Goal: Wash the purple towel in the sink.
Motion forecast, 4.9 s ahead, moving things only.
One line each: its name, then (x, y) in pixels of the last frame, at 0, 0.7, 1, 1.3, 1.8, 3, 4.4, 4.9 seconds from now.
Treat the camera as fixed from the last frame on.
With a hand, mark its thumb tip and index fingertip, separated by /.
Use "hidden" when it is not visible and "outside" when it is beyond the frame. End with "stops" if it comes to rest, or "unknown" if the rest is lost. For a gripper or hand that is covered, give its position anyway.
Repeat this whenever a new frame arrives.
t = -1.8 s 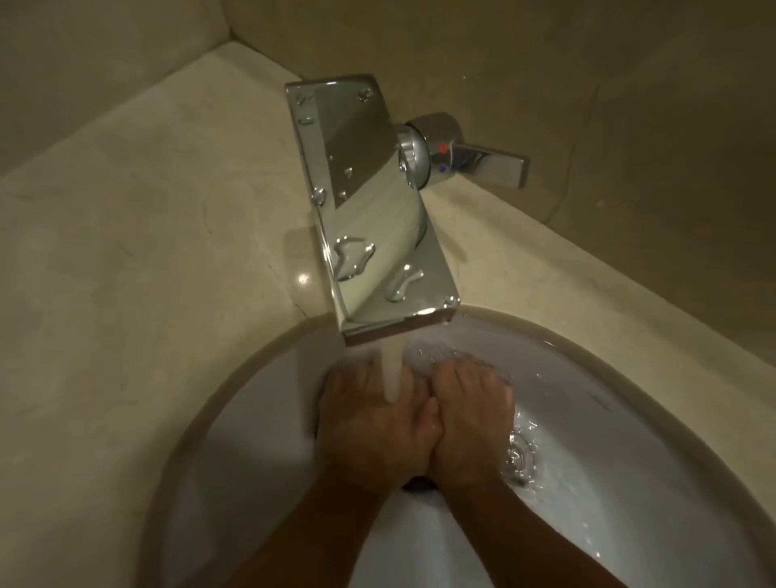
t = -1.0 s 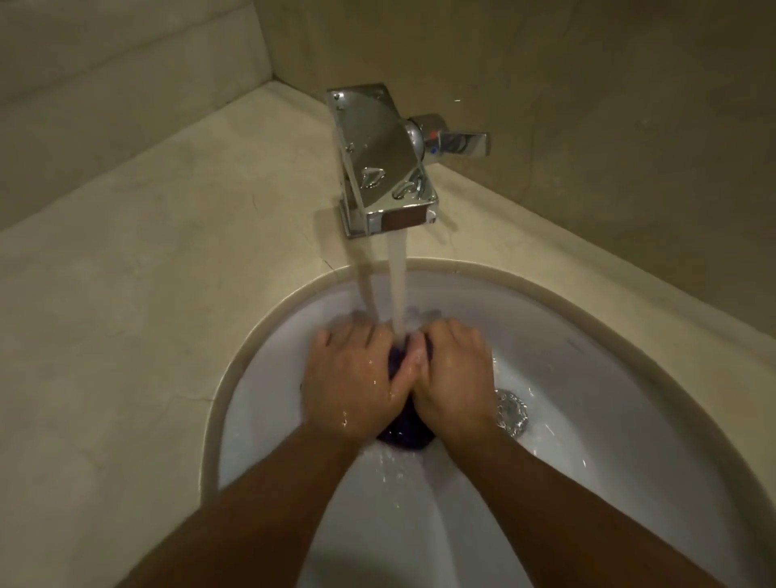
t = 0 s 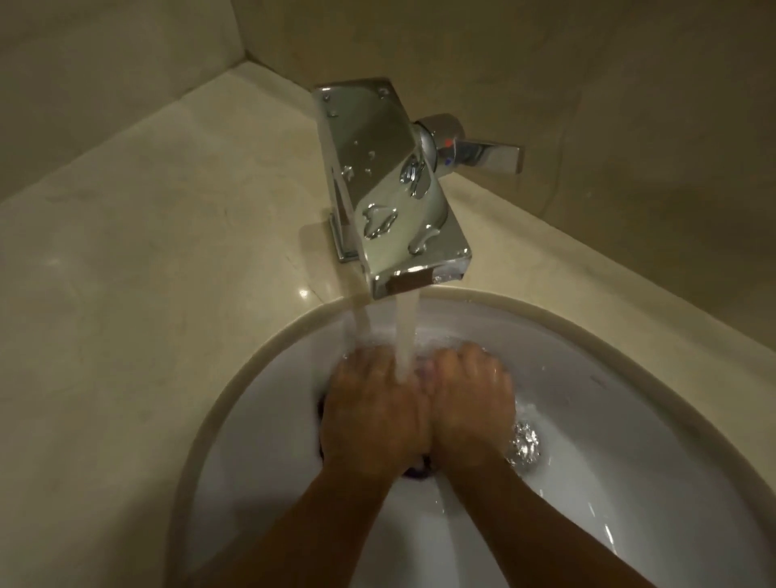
purple towel: (420, 467) (425, 460) (425, 462) (424, 386) (415, 460) (415, 414) (418, 398) (410, 427)
left hand: (415, 383)/(406, 393) (439, 367)/(431, 375) (418, 381)/(406, 400) (380, 349)/(356, 347) (406, 396)/(392, 404) (371, 338)/(373, 365) (365, 374)/(376, 358) (399, 381)/(404, 390)
right hand: (431, 373)/(440, 375) (443, 369)/(449, 360) (435, 369)/(433, 382) (473, 343)/(452, 363) (415, 398)/(409, 389) (443, 370)/(425, 349) (461, 348)/(452, 363) (414, 381)/(404, 350)

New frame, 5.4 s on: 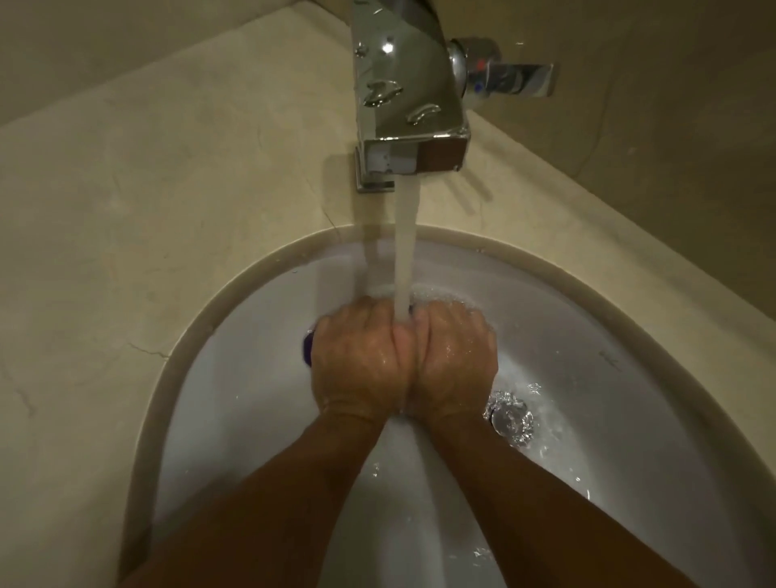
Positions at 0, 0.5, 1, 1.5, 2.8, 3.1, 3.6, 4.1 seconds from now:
purple towel: (404, 358) (410, 363) (402, 372) (413, 367) (412, 364) (413, 362) (417, 352) (393, 414)
left hand: (410, 302)/(389, 327) (410, 303)/(401, 333) (377, 309)/(369, 325) (407, 318)/(392, 335) (408, 314)/(393, 332) (417, 300)/(398, 328) (393, 262)/(392, 281) (417, 340)/(407, 343)
right hand: (415, 310)/(414, 325) (416, 305)/(405, 320) (433, 316)/(432, 309) (426, 321)/(425, 328) (417, 321)/(420, 327) (428, 312)/(428, 332) (453, 274)/(428, 292) (426, 350)/(405, 356)

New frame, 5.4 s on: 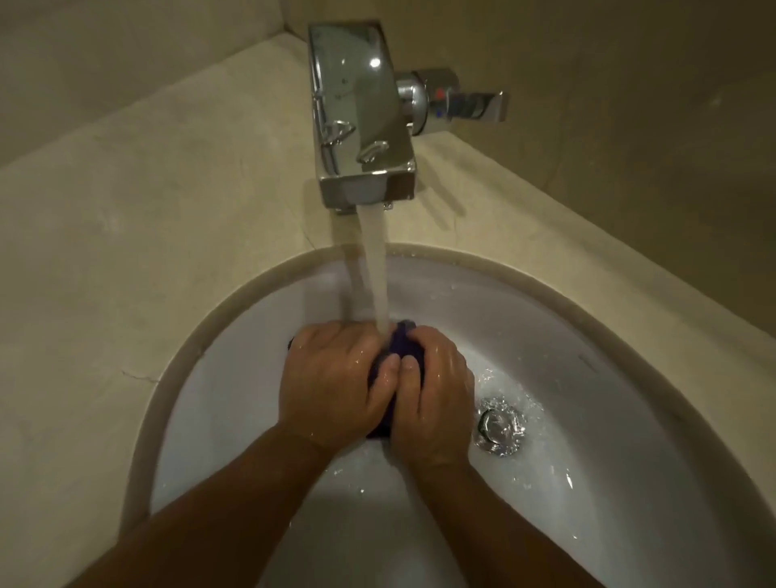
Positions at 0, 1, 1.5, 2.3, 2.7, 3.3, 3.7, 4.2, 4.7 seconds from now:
purple towel: (390, 376) (406, 361) (384, 415) (393, 414) (400, 381) (390, 405) (393, 396) (381, 421) (390, 422)
left hand: (389, 344)/(382, 347) (378, 290)/(375, 317) (391, 341)/(385, 355) (397, 312)/(387, 357) (387, 325)/(368, 334) (388, 319)/(375, 354) (365, 314)/(373, 347) (398, 336)/(395, 338) (391, 324)/(383, 362)
right hand: (413, 355)/(403, 337) (441, 313)/(421, 327) (397, 359)/(388, 340) (411, 355)/(401, 352) (405, 355)/(411, 352) (393, 345)/(400, 356) (410, 335)/(404, 348) (405, 347)/(386, 332) (408, 337)/(412, 360)

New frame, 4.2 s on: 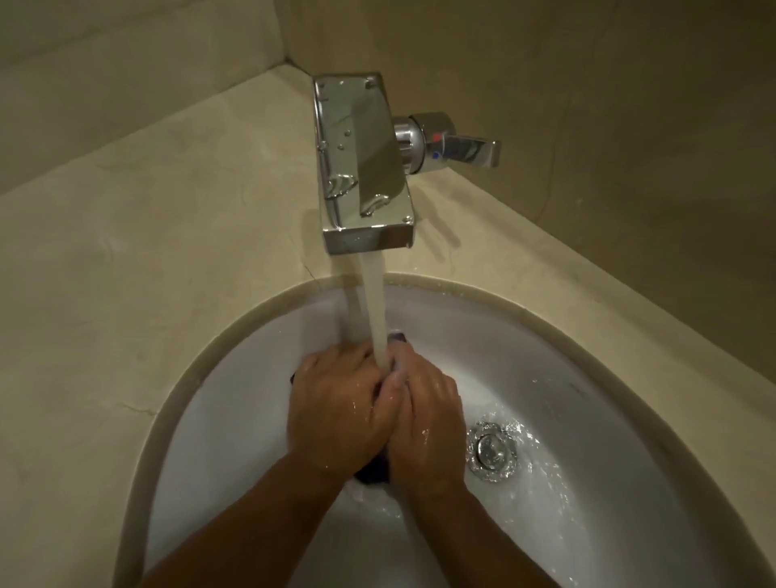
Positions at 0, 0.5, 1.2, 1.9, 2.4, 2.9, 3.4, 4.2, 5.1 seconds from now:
purple towel: (378, 449) (386, 449) (383, 422) (393, 447) (394, 381) (389, 407) (405, 404) (400, 446) (391, 448)
left hand: (395, 364)/(391, 363) (388, 351)/(379, 388) (377, 369)/(375, 368) (385, 360)/(382, 389) (375, 365)/(366, 373) (383, 348)/(378, 370) (400, 345)/(395, 378) (391, 347)/(396, 374) (400, 377)/(399, 366)
right hand: (402, 374)/(383, 358) (404, 363)/(409, 386) (405, 364)/(395, 348) (412, 351)/(405, 380) (416, 365)/(414, 358) (409, 357)/(389, 366) (427, 344)/(402, 355) (414, 348)/(396, 365) (415, 380)/(407, 346)

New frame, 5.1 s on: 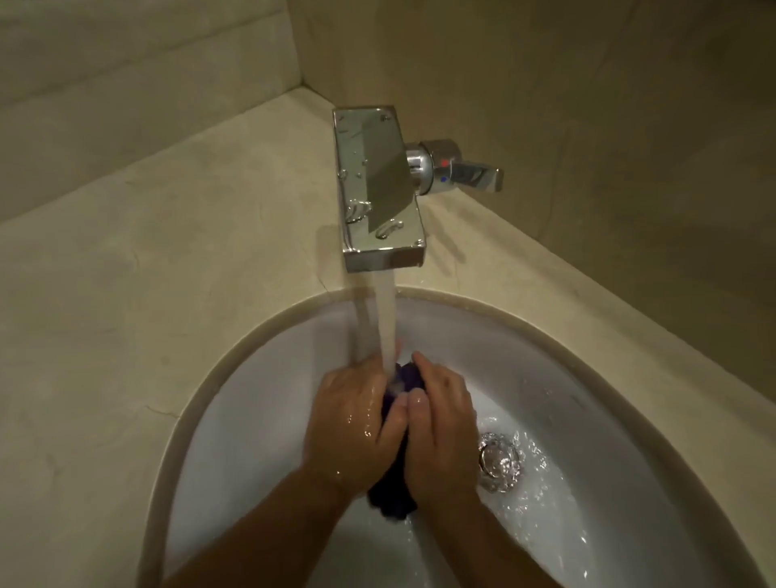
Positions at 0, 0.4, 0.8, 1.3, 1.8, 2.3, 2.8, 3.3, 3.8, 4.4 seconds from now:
purple towel: (396, 455) (405, 475) (399, 448) (392, 477) (395, 481) (405, 400) (402, 418) (409, 440) (417, 433) (419, 442)
left hand: (406, 386)/(404, 375) (400, 348)/(396, 385) (391, 343)/(394, 382) (393, 380)/(398, 387) (394, 361)/(393, 397) (394, 369)/(392, 375) (398, 358)/(385, 386) (411, 391)/(403, 411) (414, 439)/(385, 407) (369, 392)/(354, 301)
right hand: (420, 389)/(413, 356) (430, 362)/(412, 379) (437, 351)/(414, 368) (417, 386)/(409, 357) (412, 362)/(412, 395) (414, 392)/(404, 358) (422, 374)/(410, 382) (420, 367)/(404, 386) (450, 470)/(463, 481) (477, 331)/(496, 274)

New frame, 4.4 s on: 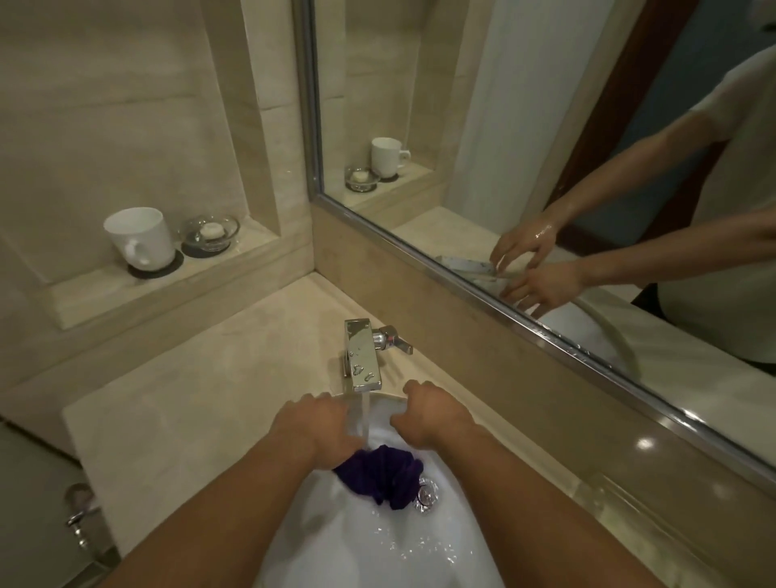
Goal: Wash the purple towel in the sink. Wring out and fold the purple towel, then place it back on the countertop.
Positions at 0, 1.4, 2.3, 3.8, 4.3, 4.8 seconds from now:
left hand: (362, 435)/(354, 403) (364, 474)/(359, 439) (341, 504)/(352, 465) (335, 468)/(346, 463) (340, 500)/(384, 448) (360, 497)/(375, 492)
right hand: (397, 414)/(408, 391) (403, 472)/(401, 444) (375, 514)/(390, 495) (359, 488)/(368, 476) (353, 470)/(353, 467) (406, 483)/(390, 515)

